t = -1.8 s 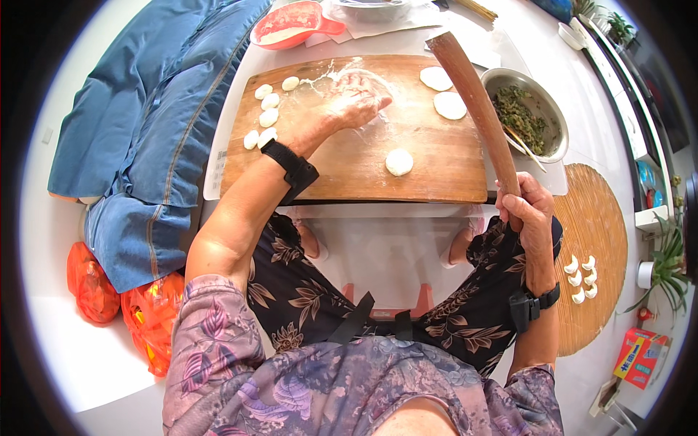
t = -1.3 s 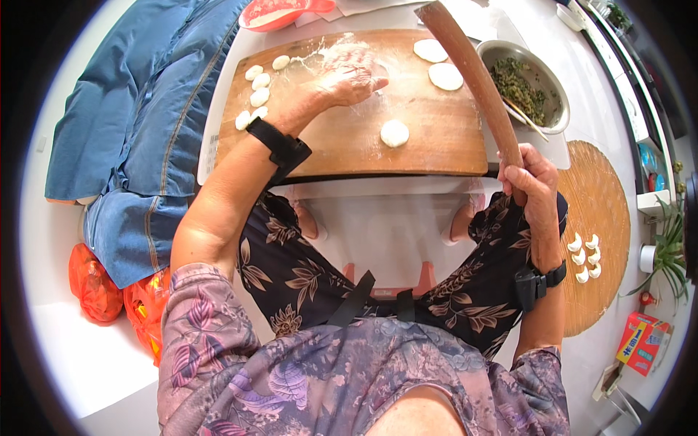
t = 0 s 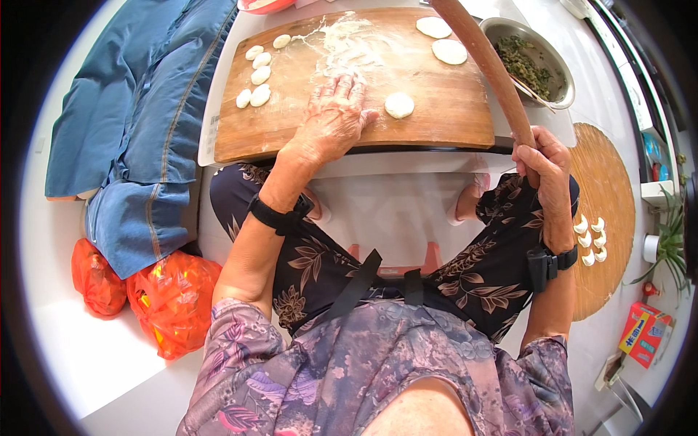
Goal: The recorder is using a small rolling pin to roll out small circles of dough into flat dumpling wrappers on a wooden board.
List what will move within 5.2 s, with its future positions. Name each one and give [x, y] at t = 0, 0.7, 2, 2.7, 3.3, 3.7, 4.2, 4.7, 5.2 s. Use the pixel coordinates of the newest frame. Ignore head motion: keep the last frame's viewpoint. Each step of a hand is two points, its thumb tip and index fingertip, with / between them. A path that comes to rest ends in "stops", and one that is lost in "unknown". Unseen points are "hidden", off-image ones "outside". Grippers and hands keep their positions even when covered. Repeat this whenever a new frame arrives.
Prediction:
wooden rolling pin: [497, 74] [491, 79] [480, 84] [476, 84] [475, 84] [476, 84] [472, 90] [473, 100] [471, 102]
round white dough piece: [399, 105] [403, 104] [362, 89] [395, 99] [400, 107] [405, 111] [403, 99] [395, 104] hidden
left hand: [373, 109]/[359, 77] [425, 155]/[413, 106] [405, 131]/[372, 85] [423, 148]/[407, 98] [393, 112]/[401, 97] [393, 116]/[403, 101] [425, 151]/[415, 104] [390, 111]/[397, 98] [398, 127]/[395, 92]
right hand: [520, 145]/[518, 137] [516, 148]/[516, 141] [511, 147]/[510, 140] [508, 147]/[507, 140] [509, 147]/[508, 141] [508, 149]/[508, 142] [509, 154]/[514, 158] [498, 149]/[495, 144] [494, 151]/[494, 145]

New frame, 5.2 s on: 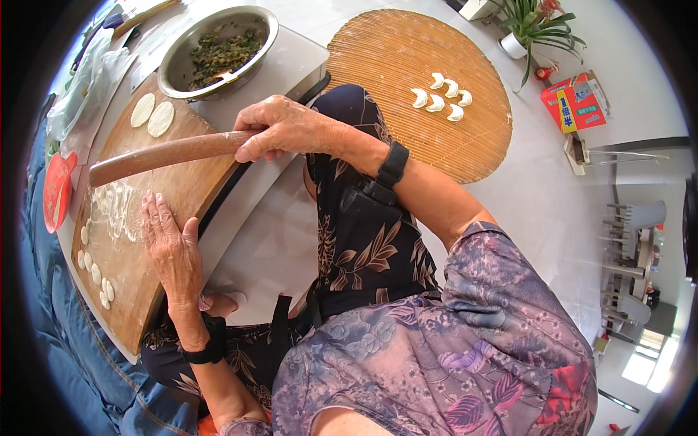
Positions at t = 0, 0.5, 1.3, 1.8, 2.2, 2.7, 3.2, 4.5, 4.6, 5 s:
wooden rolling pin: [189, 149] [183, 150] [188, 206] [191, 190] [191, 161] [193, 160] [199, 172] [194, 193] [190, 206] [196, 190]
round white dough piece: hidden hidden [157, 210] [157, 210] [157, 210] [157, 210] [157, 210] [175, 205] stops
left hand: [182, 218]/[156, 197] [196, 214]/[160, 191] [158, 237]/[130, 216] [160, 219]/[132, 196] [151, 188]/[129, 174] [150, 184]/[131, 177] [155, 195]/[131, 176] [172, 219]/[161, 219] [148, 221]/[122, 214] [163, 204]/[135, 178]
right hand: [240, 160]/[244, 150] [239, 163]/[250, 153] [240, 203]/[245, 185] [247, 177]/[268, 158] [249, 137]/[268, 118] [253, 130]/[273, 114] [263, 153]/[277, 134] [258, 205]/[251, 189] [260, 211]/[253, 194] [246, 188]/[253, 179]

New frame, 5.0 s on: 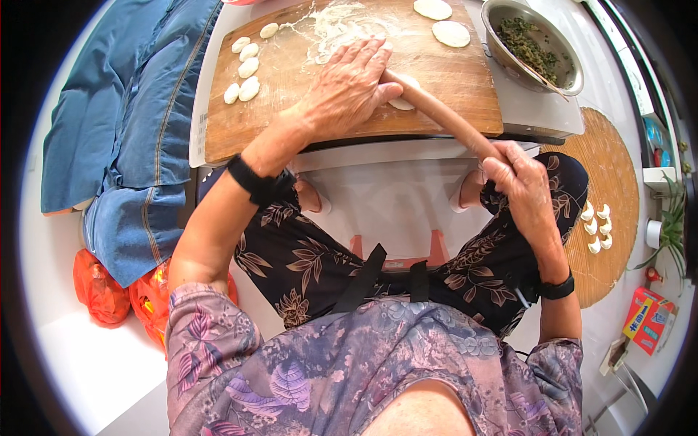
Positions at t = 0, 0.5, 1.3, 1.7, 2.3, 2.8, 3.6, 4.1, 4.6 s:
wooden rolling pin: [442, 113] [441, 121] [459, 100] [447, 121] [448, 116] [445, 124] [430, 138] [440, 126] [457, 114]
left hand: [394, 88]/[387, 44] [392, 93]/[388, 49] [409, 64]/[400, 43] [397, 86]/[396, 52] [397, 91]/[391, 50] [394, 95]/[383, 57] [381, 117]/[373, 71] [348, 98]/[342, 62] [381, 112]/[374, 103]
right hand: [489, 159]/[489, 157] [484, 177]/[495, 175] [511, 144]/[527, 142] [491, 177]/[506, 169] [499, 162]/[514, 154] [494, 169]/[507, 160] [484, 193]/[493, 176] [486, 192]/[487, 179] [495, 186]/[493, 172]

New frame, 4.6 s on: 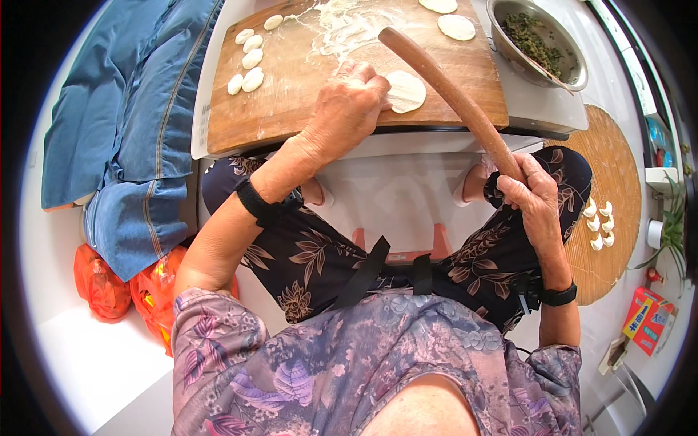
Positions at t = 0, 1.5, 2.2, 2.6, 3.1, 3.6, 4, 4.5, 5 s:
wooden rolling pin: [464, 106] [461, 97] [465, 91] [451, 106] [449, 105] [456, 110] [455, 117] [443, 115] [447, 99]
left hand: [388, 103]/[381, 94] [409, 74]/[393, 32] [415, 63]/[394, 29] [395, 96]/[385, 49] [391, 95]/[392, 51] [415, 73]/[410, 71] [406, 59]/[397, 63] [366, 57]/[358, 55] [390, 75]/[374, 35]
right hand: [501, 177]/[498, 164] [514, 139]/[524, 133] [522, 126]/[534, 121] [514, 156]/[524, 142] [511, 157]/[517, 137] [514, 157]/[519, 132] [520, 160]/[526, 135] [515, 166]/[520, 142] [505, 140]/[511, 124]

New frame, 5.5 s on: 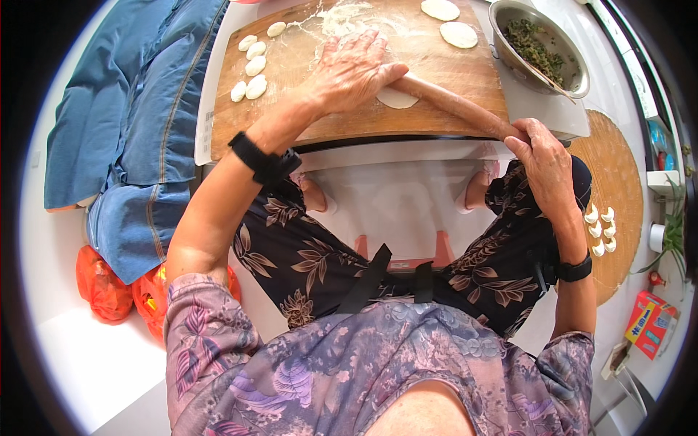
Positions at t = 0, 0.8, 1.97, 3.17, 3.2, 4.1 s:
wooden rolling pin: [449, 101] [451, 83] [439, 104] [428, 129] [428, 129] [498, 65]
left hand: [401, 72]/[381, 37] [391, 39]/[365, 35] [377, 97]/[361, 53] [360, 126]/[355, 81] [360, 126]/[355, 82] [388, 91]/[383, 84]
right hand: [513, 139]/[520, 130] [507, 134]/[516, 126] [496, 155]/[501, 152] [484, 189]/[489, 171] [483, 191]/[487, 173] [528, 159]/[527, 135]

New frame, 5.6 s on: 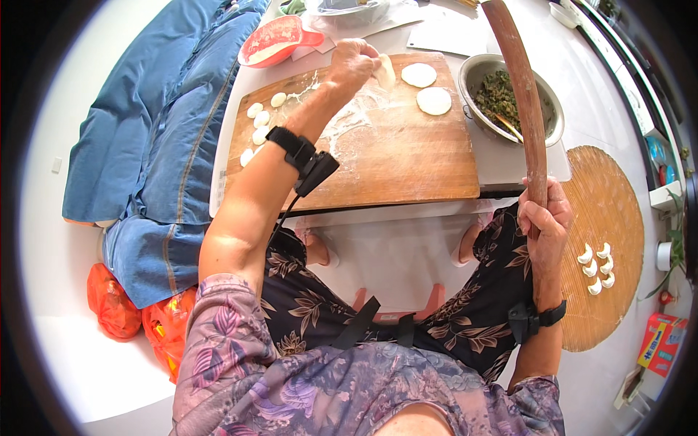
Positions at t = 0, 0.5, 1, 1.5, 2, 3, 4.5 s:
wooden rolling pin: [529, 107] [525, 105] [527, 112] [519, 112] [517, 111] [515, 118] [512, 125]
small white dough piece: [278, 99] [278, 99] [278, 99] [280, 100] [319, 150] [354, 158] hidden
left hand: [380, 61]/[381, 63] [346, 81]/[342, 79] [269, 115]/[265, 118] [281, 110]/[286, 103] [318, 172]/[328, 148] [378, 196]/[363, 152] [393, 193]/[367, 150]

